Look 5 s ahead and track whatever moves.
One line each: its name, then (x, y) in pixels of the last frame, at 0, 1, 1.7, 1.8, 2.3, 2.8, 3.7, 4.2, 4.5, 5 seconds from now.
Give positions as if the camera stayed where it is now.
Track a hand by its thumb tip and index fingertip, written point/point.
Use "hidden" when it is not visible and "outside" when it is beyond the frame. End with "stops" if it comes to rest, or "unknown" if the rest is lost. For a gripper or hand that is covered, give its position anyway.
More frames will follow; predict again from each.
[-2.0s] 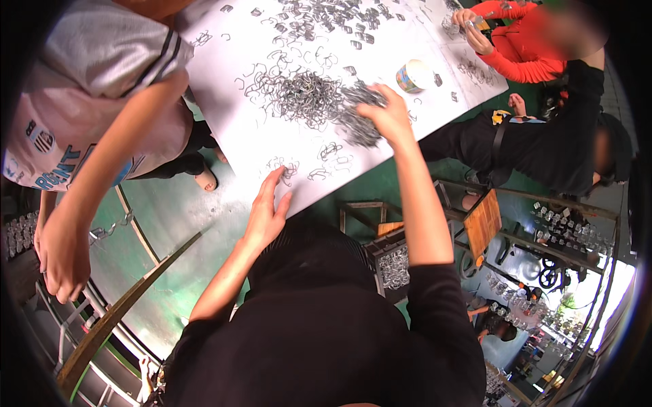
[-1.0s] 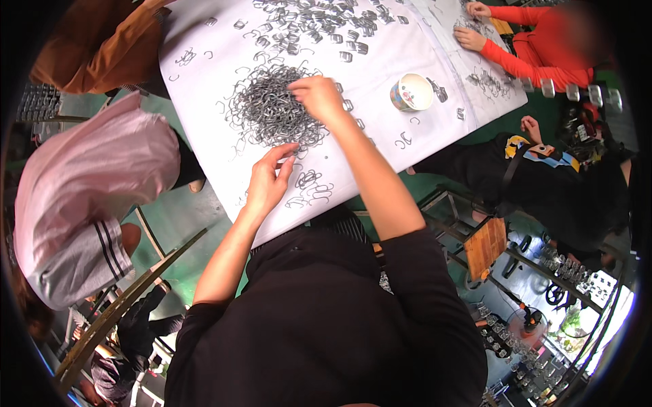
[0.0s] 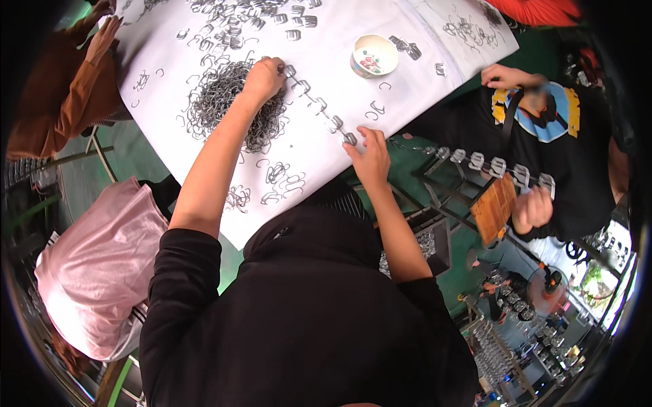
chain of metal buckles and hooks: (320, 105) (324, 104) (308, 85) (287, 75) (121, 307) hidden hidden hidden hidden (347, 231)
small wire hook: hidden hidden hidden hidden hidden hidden hidden (269, 138) (311, 154) (361, 219)
left hand: (281, 74)/(281, 64) (288, 69)/(286, 65) (237, 55)/(239, 40) (187, 58)/(196, 34) (91, 286)/(74, 262) (305, 276)/(307, 272) (321, 248)/(322, 243) (319, 243)/(319, 239) (320, 237)/(328, 231) (342, 222)/(354, 215)
right hand: (347, 147)/(360, 131) (349, 148)/(360, 136) (337, 127)/(355, 112) (319, 110)/(340, 93) (300, 123)/(302, 113) (268, 117)/(247, 115) (296, 113)/(276, 109) (271, 143)/(275, 136) (313, 160)/(319, 155) (363, 226)/(378, 222)

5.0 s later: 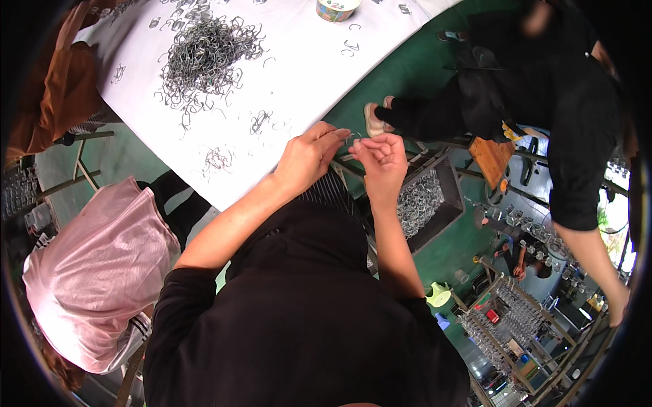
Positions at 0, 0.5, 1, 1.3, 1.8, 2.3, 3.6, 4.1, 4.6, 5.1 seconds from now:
chain of metal buckles and hooks: (344, 151) (363, 113) (357, 107) (346, 115) (337, 127) (330, 132) (342, 115) (355, 111) (346, 120) (331, 133)
silver metal buckle: hidden outside (265, 5) (342, 89) (337, 112) (328, 124) hidden hidden hidden hidden
silver metal buckle: hidden outside outside outside outside outside outside outside (347, 99) (326, 126)
small wire hook: (356, 138) (381, 119) hidden hidden hidden hidden hidden hidden hidden hidden
left hand: (337, 144)/(347, 132) (273, 24)/(269, 18) (273, 11)/(263, 9) (340, 97)/(342, 89) (334, 121)/(337, 111) (327, 135)/(332, 127) (317, 87)/(318, 80) outside (343, 107)/(345, 105) (327, 137)/(332, 128)
right hand: (359, 145)/(374, 138) (384, 128)/(400, 125) (377, 120)/(391, 115) (360, 121)/(372, 118) (342, 131)/(353, 125) (289, 61)/(290, 60) (361, 126)/(372, 124) (369, 127)/(380, 126) (354, 124)/(363, 123) (347, 129)/(354, 123)

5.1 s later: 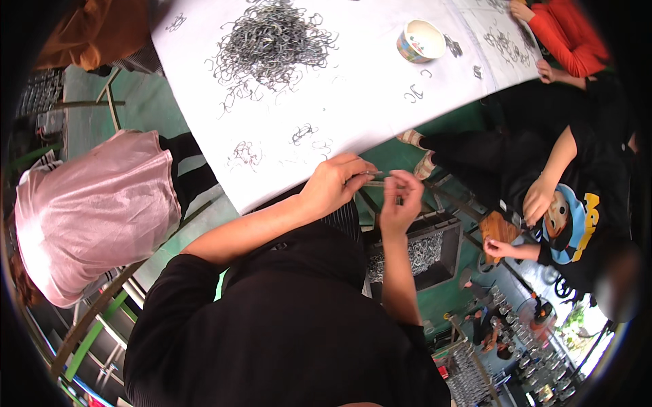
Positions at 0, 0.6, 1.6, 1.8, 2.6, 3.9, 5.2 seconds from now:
chain of metal buckles and hooks: (371, 175) (361, 177) (364, 170) (370, 166) (396, 161) (366, 178) (354, 186)
silver metal buckle: (372, 173) (347, 172) (359, 170) (375, 168) hidden hidden hidden
silver metal buckle: hidden hidden hidden hidden outside (367, 173) (354, 185)
small wire hook: hidden hidden (371, 122) (384, 170) (404, 175) hidden hidden
left hand: (365, 178)/(373, 170) (354, 182)/(357, 175) (356, 174)/(361, 168) (362, 170)/(368, 161) outside (366, 177)/(371, 172) (347, 191)/(351, 184)
right hand: (386, 175)/(395, 172) (340, 86)/(317, 82) (376, 125)/(384, 121) (394, 171)/(407, 168) (404, 182)/(419, 187) (372, 180)/(381, 180) (342, 76)/(345, 74)

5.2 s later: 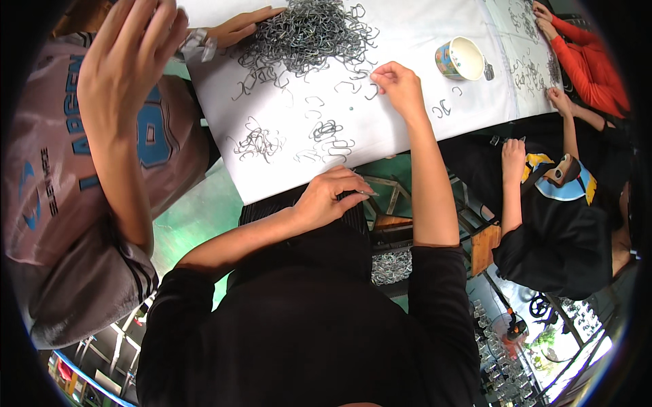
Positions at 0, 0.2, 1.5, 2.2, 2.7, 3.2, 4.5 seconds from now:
chain of metal buckles and hooks: (371, 194) (373, 197) (375, 202) (376, 196) (379, 199) (379, 206) (402, 178)
silver metal buckle: (371, 193) (373, 196) (375, 202) (376, 195) (379, 199) (379, 206) (403, 177)
small wire hook: hidden hidden hidden hidden hidden (354, 92) (410, 186)
left hand: (362, 198)/(369, 192) (365, 200)/(369, 194) (368, 206)/(373, 200) (367, 200)/(375, 194) (370, 202)/(377, 196) (368, 209)/(375, 203) (395, 180)/(401, 172)
right hand: (372, 75)/(376, 74) (381, 70)/(383, 68) (354, 65)/(338, 60) (353, 57)/(357, 38) (375, 36)/(372, 25) (358, 100)/(357, 95) (418, 190)/(416, 191)

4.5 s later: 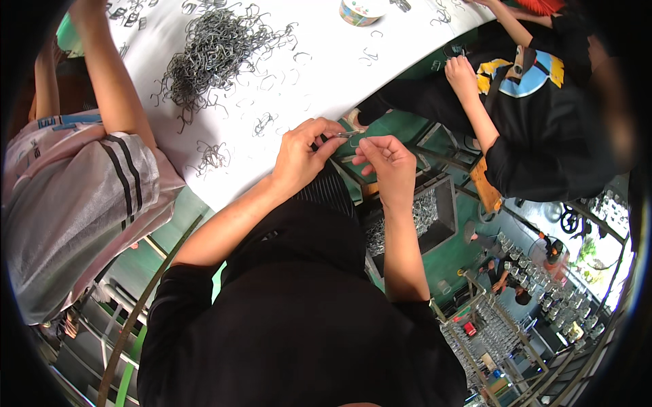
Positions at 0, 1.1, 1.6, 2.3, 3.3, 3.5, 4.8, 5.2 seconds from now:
chain of metal buckles and hooks: (344, 136) (369, 118) (357, 128) (345, 141) (342, 138) (350, 139) (357, 123) (346, 139)
silver metal buckle: hidden outside (357, 113) (347, 139) (342, 137) (348, 138) hidden hidden
silver metal buckle: hidden hidden hidden hidden hidden hidden (332, 43) (331, 57)
small wire hook: (356, 140) (383, 133) hidden hidden hidden hidden hidden hidden
small wire hook: hidden hidden hidden (282, 41) (357, 139) (363, 135) hidden hidden
left hand: (339, 141)/(339, 131) outside (357, 117)/(360, 108) (337, 147)/(340, 139) (339, 142)/(343, 131) (349, 141)/(351, 130) (324, 39)/(319, 41) (323, 49)/(318, 44)
right hand: (364, 141)/(364, 142) (381, 139)/(385, 137) (361, 134)/(366, 134) (286, 46)/(289, 44) (365, 142)/(378, 140) (370, 138)/(385, 139) (369, 135)/(382, 137) (367, 144)/(380, 148)

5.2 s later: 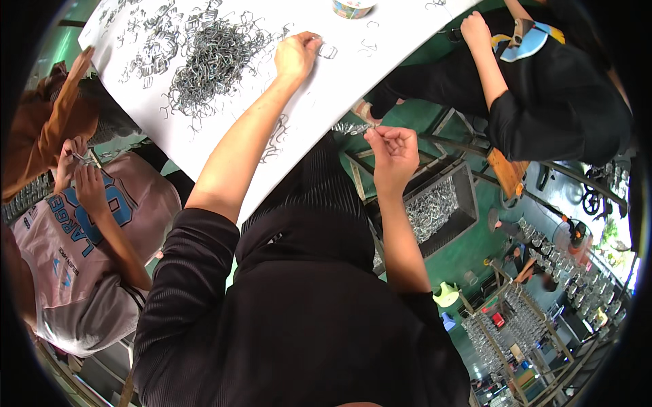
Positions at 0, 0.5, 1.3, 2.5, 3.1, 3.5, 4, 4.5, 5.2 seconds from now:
chain of metal buckles and hooks: (351, 129) (358, 129) (347, 149) (340, 127) (352, 121) (356, 115) (364, 123) (356, 126) (349, 125)
silver metal buckle: (317, 41) (354, 117) (347, 149) (338, 126) hidden hidden hidden hidden hidden
silver metal buckle: (328, 52) (328, 52) (328, 52) (328, 52) (328, 52) (335, 59) (362, 113) (353, 121) (346, 121)
small wire hook: hidden hidden (271, 54) (352, 125) (365, 129) hidden hidden hidden hidden
small wire hook: hidden hidden hidden hidden hidden hidden hidden (280, 41) (339, 66)
left hand: (320, 44)/(314, 40) (352, 123)/(355, 114) (343, 154)/(346, 147) (336, 132)/(334, 124) (327, 75)/(325, 61) (335, 65)/(336, 55) (357, 118)/(366, 110) (352, 137)/(358, 128) (341, 133)/(349, 122)
right hand: (374, 131)/(387, 134) (359, 135)/(372, 140) (290, 60)/(276, 56) (361, 122)/(375, 113) (369, 135)/(388, 135) (368, 126)/(383, 125) (368, 126)/(378, 121) (286, 46)/(290, 42) (342, 68)/(345, 67)

